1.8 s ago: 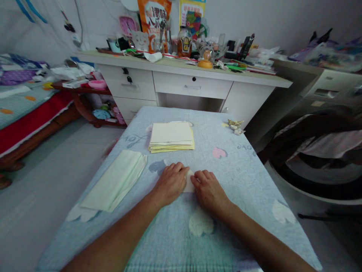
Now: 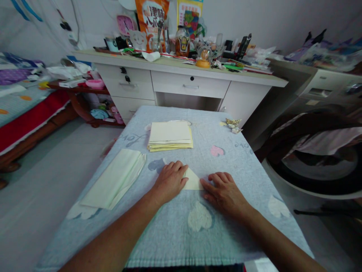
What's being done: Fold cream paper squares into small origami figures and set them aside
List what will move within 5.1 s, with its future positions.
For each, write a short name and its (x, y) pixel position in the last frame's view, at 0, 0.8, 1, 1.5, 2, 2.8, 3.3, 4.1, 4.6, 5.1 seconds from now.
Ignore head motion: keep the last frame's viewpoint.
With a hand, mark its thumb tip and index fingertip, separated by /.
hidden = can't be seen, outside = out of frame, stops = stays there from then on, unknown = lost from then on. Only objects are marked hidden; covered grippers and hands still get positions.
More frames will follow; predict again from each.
left hand: (186, 180)/(189, 169) (185, 178)/(186, 166) (186, 179)/(185, 175) (185, 179)/(186, 178) (180, 187)/(185, 182) (178, 188)/(183, 182) (176, 188)/(181, 184) (176, 189)/(180, 185) (180, 189)/(184, 182) (178, 183)/(182, 182)
right hand: (205, 196)/(201, 182) (191, 179)/(187, 176) (191, 179)/(185, 172) (191, 176)/(183, 168) (191, 183)/(189, 175) (188, 191)/(190, 180) (189, 189)/(190, 180) (190, 186)/(190, 180) (191, 181)/(190, 180) (190, 184)/(190, 180)

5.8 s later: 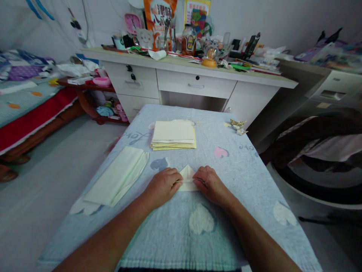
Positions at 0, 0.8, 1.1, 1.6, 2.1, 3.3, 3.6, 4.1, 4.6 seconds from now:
left hand: (181, 183)/(181, 186) (180, 182)/(178, 184) (180, 180)/(178, 184) (184, 187)/(186, 186) (184, 181)/(181, 183) (182, 185)/(190, 183) (183, 188)/(190, 185) (180, 182)/(186, 182) (168, 176)/(170, 175)
right hand: (195, 181)/(193, 184) (196, 182)/(198, 184) (196, 179)/(199, 183) (196, 185)/(191, 184) (194, 179)/(193, 181) (199, 177)/(205, 181) (206, 176)/(209, 176) (192, 180)/(189, 178) (185, 179)/(188, 178)

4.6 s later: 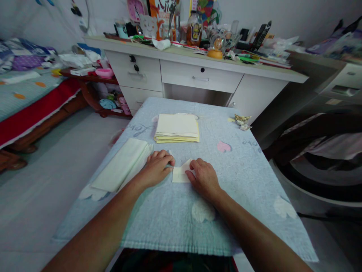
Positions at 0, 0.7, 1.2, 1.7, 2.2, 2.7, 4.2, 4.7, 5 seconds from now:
folded cream paper square: (186, 173) (185, 173) (186, 172) (189, 172) (191, 173) (191, 172) (193, 164) stops
left hand: (172, 168)/(173, 166) (178, 173)/(177, 168) (180, 171)/(178, 165) (177, 172)/(179, 164) (173, 171)/(179, 165) (186, 172)/(188, 159) (185, 171)/(192, 166) (179, 174)/(184, 173) (185, 173)/(186, 174)
right hand: (188, 171)/(191, 170) (187, 171)/(191, 169) (185, 171)/(191, 169) (193, 172)/(197, 160) (208, 173)/(208, 157) (198, 175)/(201, 166) (205, 169)/(201, 166) (205, 175)/(199, 172) (202, 173)/(199, 173)

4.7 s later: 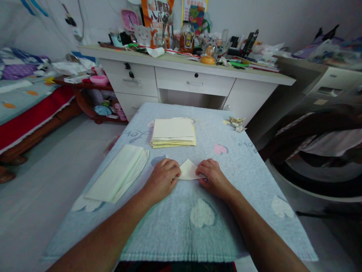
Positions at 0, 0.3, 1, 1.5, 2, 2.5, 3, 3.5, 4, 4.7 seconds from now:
left hand: (176, 178)/(181, 177) (182, 177)/(183, 179) (180, 170)/(179, 173) (179, 171)/(177, 173) (181, 174)/(189, 172) (186, 186)/(193, 175) (188, 190)/(194, 175) (188, 190)/(194, 173) (186, 185)/(192, 173) (176, 173)/(177, 174)
right hand: (202, 179)/(197, 176) (200, 176)/(196, 177) (201, 170)/(201, 171) (202, 169)/(204, 172) (202, 169)/(204, 172) (204, 168)/(205, 171) (203, 167)/(205, 170) (203, 167)/(204, 169) (194, 171)/(191, 170) (188, 171)/(191, 170)

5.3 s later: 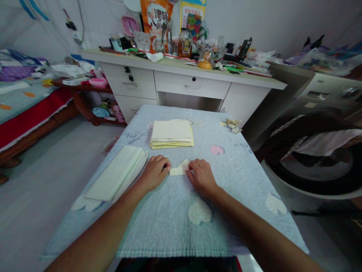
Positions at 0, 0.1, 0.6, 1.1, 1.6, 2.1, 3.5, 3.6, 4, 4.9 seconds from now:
left hand: (170, 167)/(170, 170) (173, 167)/(171, 169) (177, 173)/(172, 169) (174, 169)/(172, 170) (173, 170)/(172, 168) (173, 171)/(172, 168) (176, 171)/(173, 169) (176, 172)/(173, 169) (174, 172)/(172, 169) (182, 177)/(186, 169)
right hand: (187, 171)/(190, 170) (188, 171)/(190, 170) (183, 171)/(190, 169) (179, 171)/(189, 168) (176, 171)/(189, 167) (185, 171)/(194, 167) (178, 172)/(185, 167) (180, 173)/(185, 165) (195, 172)/(198, 152) (193, 175)/(191, 165)

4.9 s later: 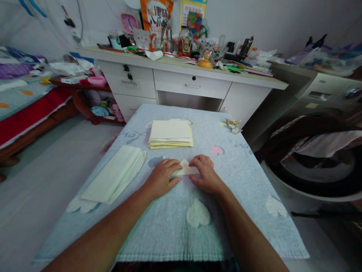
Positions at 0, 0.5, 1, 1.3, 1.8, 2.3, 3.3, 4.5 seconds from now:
folded cream paper square: (185, 169) (185, 167) (181, 162) (185, 163) (183, 164) (185, 164) (184, 165) (190, 167)
left hand: (180, 178)/(184, 170) (180, 174)/(183, 169) (176, 165)/(173, 154) (180, 171)/(182, 166) (184, 174)/(186, 166) (184, 174)/(186, 166) (180, 171)/(182, 164) (178, 176)/(186, 167)
right hand: (192, 176)/(190, 167) (189, 173)/(187, 163) (188, 164)/(186, 165) (190, 163)/(188, 164) (183, 168)/(186, 168) (184, 169)/(187, 169) stops

